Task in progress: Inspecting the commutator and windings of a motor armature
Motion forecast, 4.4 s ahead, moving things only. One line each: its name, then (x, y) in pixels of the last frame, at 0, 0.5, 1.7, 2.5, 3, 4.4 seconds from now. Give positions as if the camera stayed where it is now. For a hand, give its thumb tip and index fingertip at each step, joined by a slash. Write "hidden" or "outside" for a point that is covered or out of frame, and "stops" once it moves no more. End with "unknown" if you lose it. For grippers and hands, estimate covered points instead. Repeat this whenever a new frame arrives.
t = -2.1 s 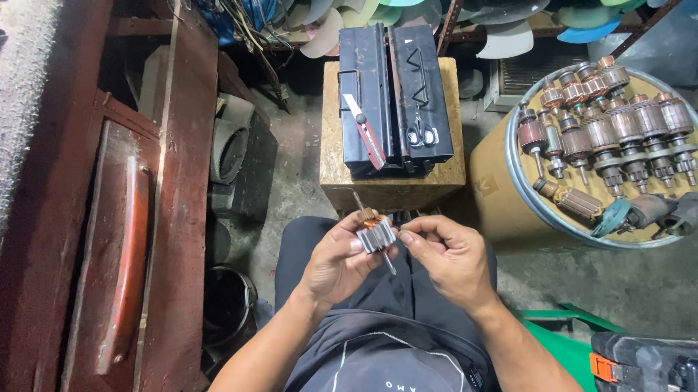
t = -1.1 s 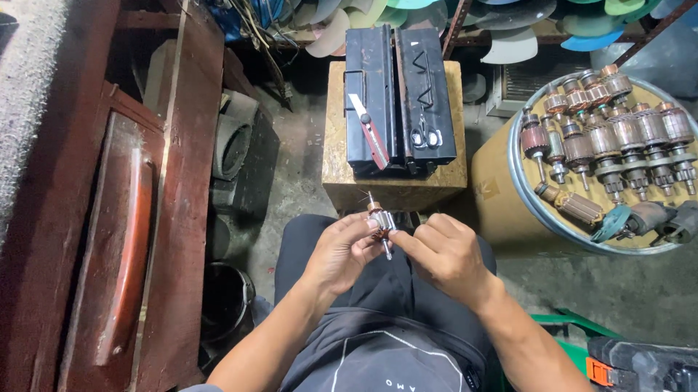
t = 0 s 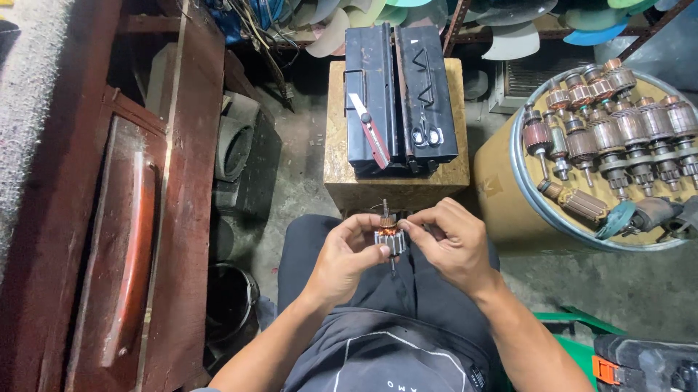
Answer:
small motor armature with copper windings: (389, 237) (388, 245) (378, 216) (381, 229) (383, 235) (375, 221)
left hand: (397, 252)/(389, 222) (384, 259)/(385, 226) (369, 221)/(379, 204) (385, 230)/(376, 222) (393, 245)/(380, 223) (364, 232)/(379, 205)
right hand: (405, 219)/(407, 222) (414, 230)/(420, 230) (403, 235)/(396, 233) (401, 225)/(398, 227) (401, 219)/(400, 222) (406, 240)/(402, 233)

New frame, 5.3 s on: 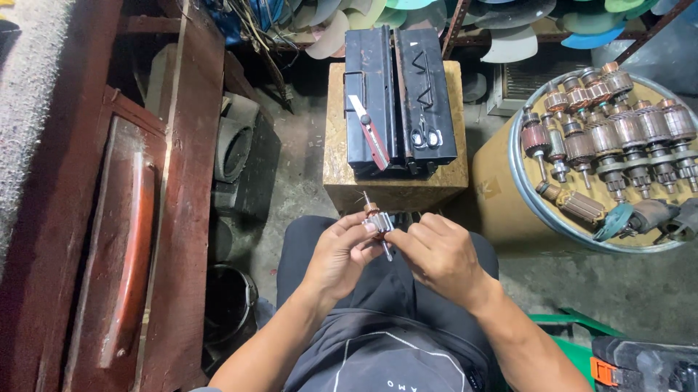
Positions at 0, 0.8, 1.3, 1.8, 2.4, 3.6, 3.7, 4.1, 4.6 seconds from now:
small motor armature with copper windings: (377, 222) (382, 232) (388, 237) (389, 244) (377, 232) (379, 224) (379, 226) (381, 232) (386, 238)
left hand: (377, 227)/(375, 215) (393, 242)/(379, 221) (389, 252)/(385, 224) (383, 261)/(383, 229) (367, 241)/(379, 211) (382, 225)/(377, 218) (384, 228)/(377, 220) (390, 237)/(379, 225) (395, 247)/(384, 225)
right hand: (400, 234)/(389, 235) (398, 223)/(398, 226) (407, 226)/(409, 224) (412, 227)/(416, 225) (407, 236)/(409, 231) (403, 238)/(395, 239) (404, 237)/(396, 238) (402, 229)/(399, 230) (402, 223)/(402, 226)

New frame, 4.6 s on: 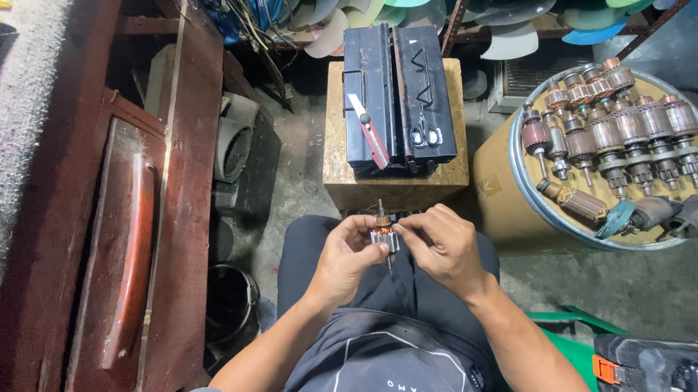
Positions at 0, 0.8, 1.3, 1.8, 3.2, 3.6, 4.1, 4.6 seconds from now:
small motor armature with copper windings: (385, 237) (387, 245) (374, 227) (375, 221) (383, 237) (388, 240) (387, 246) (375, 232)
left hand: (394, 247)/(383, 225) (382, 260)/(381, 228) (365, 239)/(377, 210) (365, 232)/(379, 207) (392, 245)/(380, 226) (387, 255)/(383, 225) (381, 260)/(378, 229) (366, 242)/(375, 214)
right hand: (400, 223)/(400, 226) (410, 230)/(413, 227) (400, 236)/(397, 231) (404, 243)/(399, 236) (401, 226)/(400, 229) (404, 226)/(407, 229) (407, 230)/(413, 230) (402, 240)/(399, 234)

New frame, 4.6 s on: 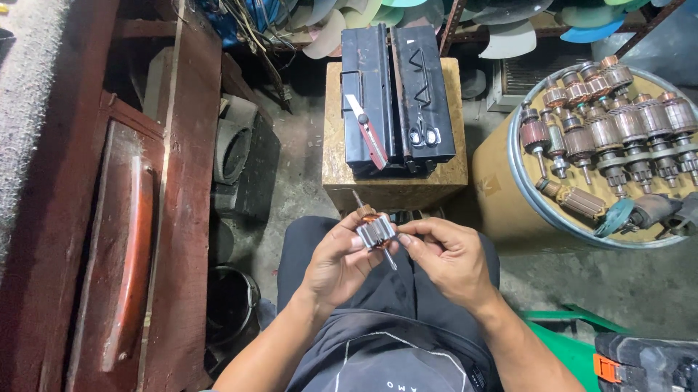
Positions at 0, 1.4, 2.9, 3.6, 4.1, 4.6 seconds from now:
small motor armature with copper windings: (375, 231) (382, 231) (388, 239) (384, 244) (374, 222) (378, 220)
left hand: (367, 242)/(376, 213) (390, 234)/(379, 222) (386, 253)/(383, 224) (377, 258)/(379, 225) (363, 233)/(377, 208) (371, 224)/(380, 209)

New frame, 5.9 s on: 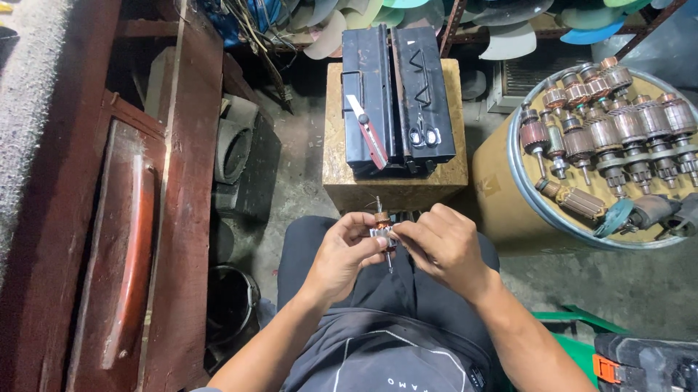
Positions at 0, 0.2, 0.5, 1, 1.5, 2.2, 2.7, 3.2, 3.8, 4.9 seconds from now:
small motor armature with copper windings: (383, 234) (382, 236) (383, 237) (389, 241) (386, 247) (373, 222) (376, 219) (379, 227) (383, 234) (387, 238)
left hand: (391, 240)/(380, 221) (387, 246)/(376, 222) (387, 248)/(376, 222) (384, 257)/(384, 226) (379, 263)/(380, 229) (363, 233)/(375, 205) (370, 224)/(370, 210) (385, 231)/(376, 219) (394, 241)/(379, 223) (392, 252)/(386, 224)
right hand: (400, 228)/(398, 231) (399, 227)/(398, 231) (400, 225)/(400, 228) (408, 229)/(410, 232) (409, 233)/(412, 232) (403, 243)/(397, 238) (399, 238)/(389, 236) (405, 234)/(396, 233) (401, 225)/(399, 225) (402, 224)/(410, 227)

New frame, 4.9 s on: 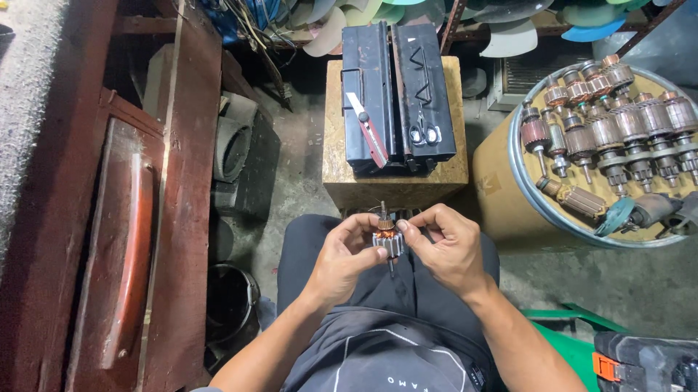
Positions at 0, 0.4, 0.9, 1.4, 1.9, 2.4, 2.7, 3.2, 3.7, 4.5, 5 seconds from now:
small motor armature with copper windings: (387, 238) (389, 243) (384, 248) (378, 248) (379, 250) (377, 240) (373, 221) (377, 219) (379, 227) (383, 238) (391, 243)
left hand: (393, 252)/(386, 225) (384, 256)/(383, 225) (375, 264)/(381, 227) (366, 259)/(379, 226) (368, 264)/(381, 229) (364, 251)/(378, 220) (361, 233)/(379, 210) (369, 225)/(380, 212) (384, 228)/(378, 223) (393, 249)/(379, 228) (387, 256)/(385, 226)
right hand: (402, 224)/(410, 227) (409, 229)/(417, 232) (409, 236)/(413, 236) (413, 234)/(414, 235) (415, 236)/(418, 237) (411, 244)/(414, 243) (406, 243)/(399, 239) (404, 246)/(399, 241) (404, 236)/(397, 239) (401, 225)/(401, 228) (407, 231)/(411, 232)

